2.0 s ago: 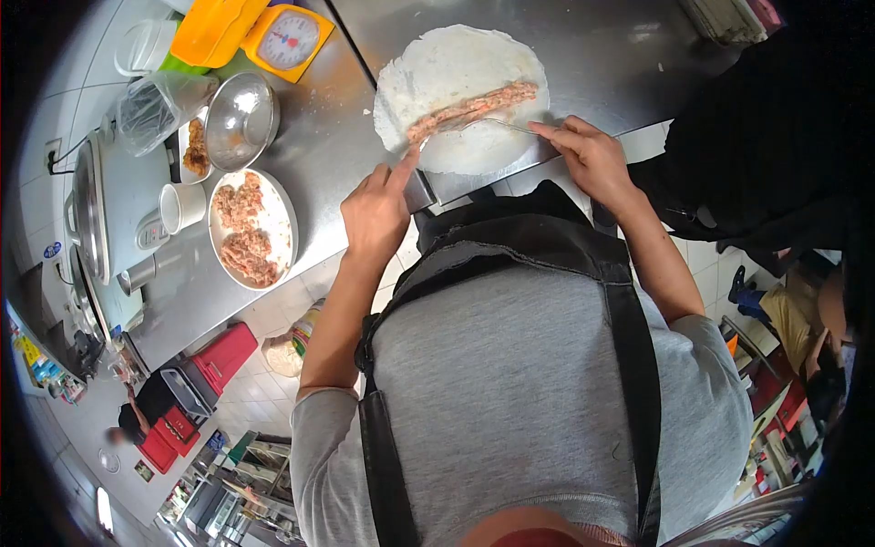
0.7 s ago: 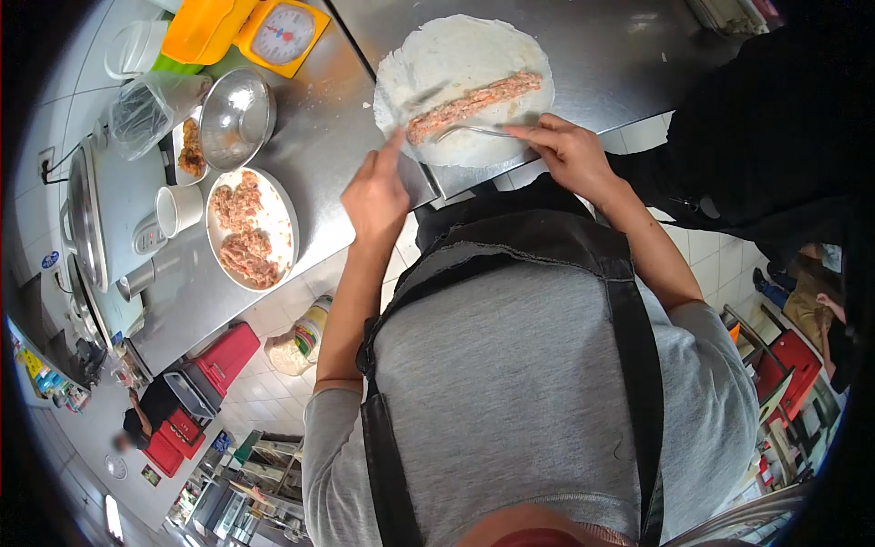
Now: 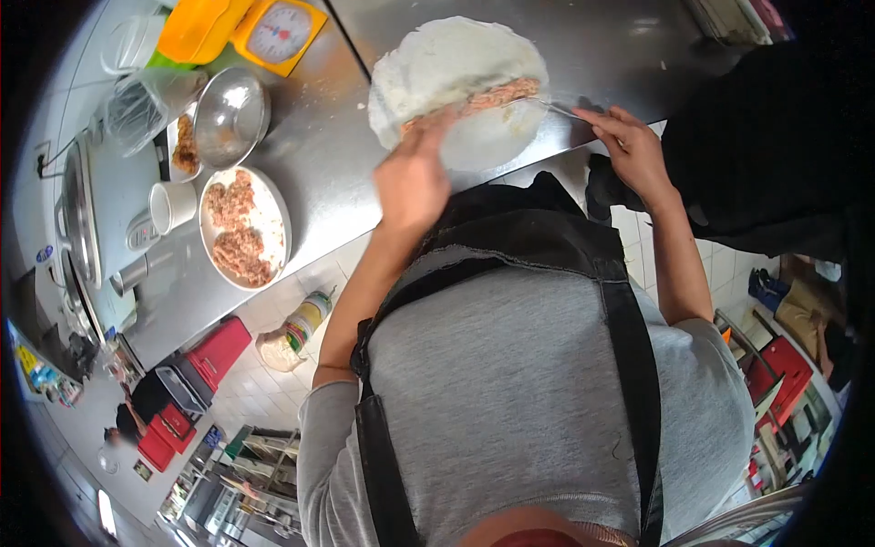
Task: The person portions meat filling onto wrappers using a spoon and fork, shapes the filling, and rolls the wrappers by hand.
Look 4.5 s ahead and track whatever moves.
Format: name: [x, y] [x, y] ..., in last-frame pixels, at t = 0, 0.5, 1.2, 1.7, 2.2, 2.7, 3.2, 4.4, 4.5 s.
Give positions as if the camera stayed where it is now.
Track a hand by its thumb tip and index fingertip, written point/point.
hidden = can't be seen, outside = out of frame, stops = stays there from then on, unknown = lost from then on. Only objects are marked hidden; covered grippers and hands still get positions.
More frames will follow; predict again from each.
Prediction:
metal spoon: [455, 108] [254, 255] [257, 261] stops
metal fork: [554, 107] [262, 230] [268, 227] stops
left hand: [420, 150]/[444, 111] [255, 280]/[246, 267] [413, 148]/[419, 115] [402, 130]/[392, 101] [508, 43]/[521, 38] [484, 53]/[516, 41] [469, 43]/[507, 30] [497, 79]/[509, 55] [487, 50]/[498, 27]
right hand: [597, 130]/[575, 107] [289, 239]/[277, 224] [531, 97]/[522, 87] [525, 47]/[532, 37] [543, 87]/[543, 72] [533, 101]/[527, 77] [522, 90]/[526, 75] [525, 79]/[528, 71] [524, 79]/[529, 72]

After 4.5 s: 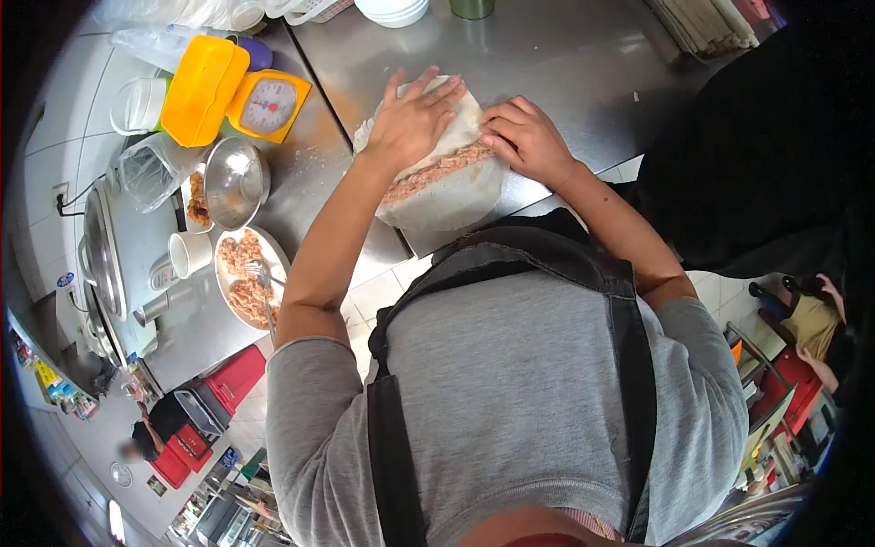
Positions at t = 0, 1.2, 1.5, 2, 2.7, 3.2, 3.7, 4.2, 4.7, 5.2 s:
left hand: [452, 114]/[462, 87] [236, 171]/[240, 178] [238, 173]/[247, 176] [443, 113]/[429, 79] [361, 153]/[344, 130] [246, 180]/[252, 173] [372, 176]/[370, 142] [363, 149]/[349, 141] [363, 167]/[348, 152] [368, 159]/[362, 153]
right hand: [485, 141]/[490, 132] [472, 122]/[465, 103] [478, 124]/[471, 106] [467, 114]/[464, 96] [457, 100]/[456, 70] [460, 107]/[452, 76] [405, 235]/[392, 220] [409, 252]/[393, 244] [402, 265]/[378, 261] [396, 272]/[375, 267]

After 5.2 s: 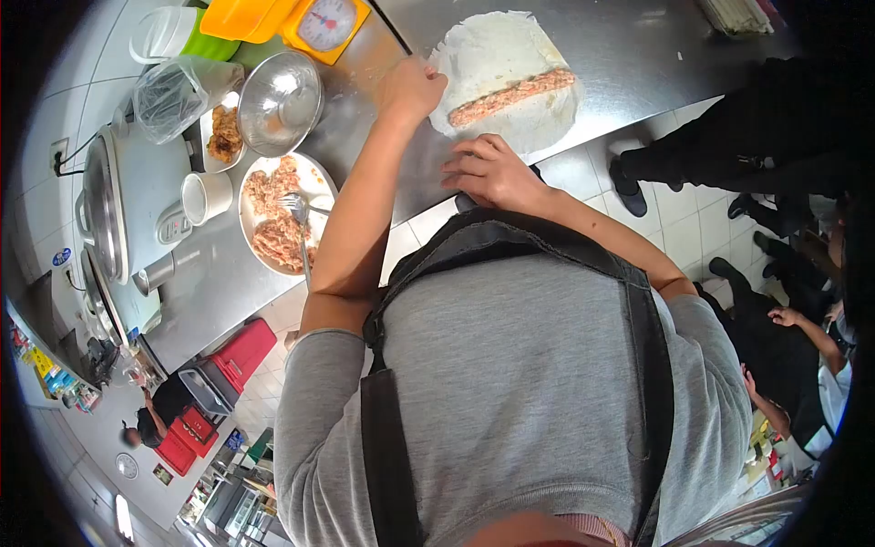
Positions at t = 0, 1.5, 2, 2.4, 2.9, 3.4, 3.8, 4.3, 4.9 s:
round white wrapper with meat filling: [505, 83] [512, 70] [504, 61] [501, 76] [510, 78] [510, 80] [507, 76] [506, 71] [497, 61]
left hand: [438, 79]/[427, 75] [436, 81]/[448, 77] [415, 69]/[436, 59] [422, 107]/[449, 75] [462, 144]/[467, 129] [463, 147]/[474, 127] [469, 138]/[469, 124] [466, 119]/[466, 111] [444, 93]/[438, 92]
right hand: [471, 192]/[450, 185] [456, 151]/[440, 123] [456, 126]/[447, 103] [547, 71]/[540, 52] [588, 106]/[582, 93] [586, 119]/[573, 96] [575, 113]/[566, 99] [575, 85]/[571, 78] [559, 52]/[554, 46]

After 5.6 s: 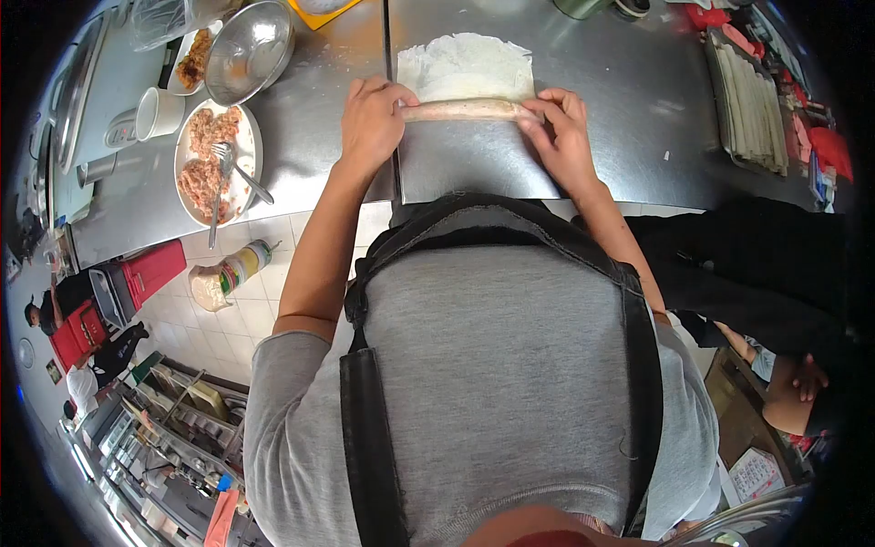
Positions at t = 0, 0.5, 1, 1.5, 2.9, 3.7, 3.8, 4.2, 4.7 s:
left hand: [398, 103]/[409, 100] [448, 126]/[452, 104] [475, 131]/[480, 111] [442, 125]/[443, 104] [424, 112]/[425, 97] [466, 123]/[480, 101] [466, 122]/[478, 101] [466, 116]/[477, 96] [474, 115]/[487, 93]
right hand: [524, 121]/[529, 103] [508, 125]/[506, 94] [498, 129]/[492, 108] [497, 128]/[492, 105] [492, 112]/[491, 102] [492, 120]/[485, 94] [497, 118]/[494, 87] [506, 119]/[501, 93] [506, 112]/[499, 86]

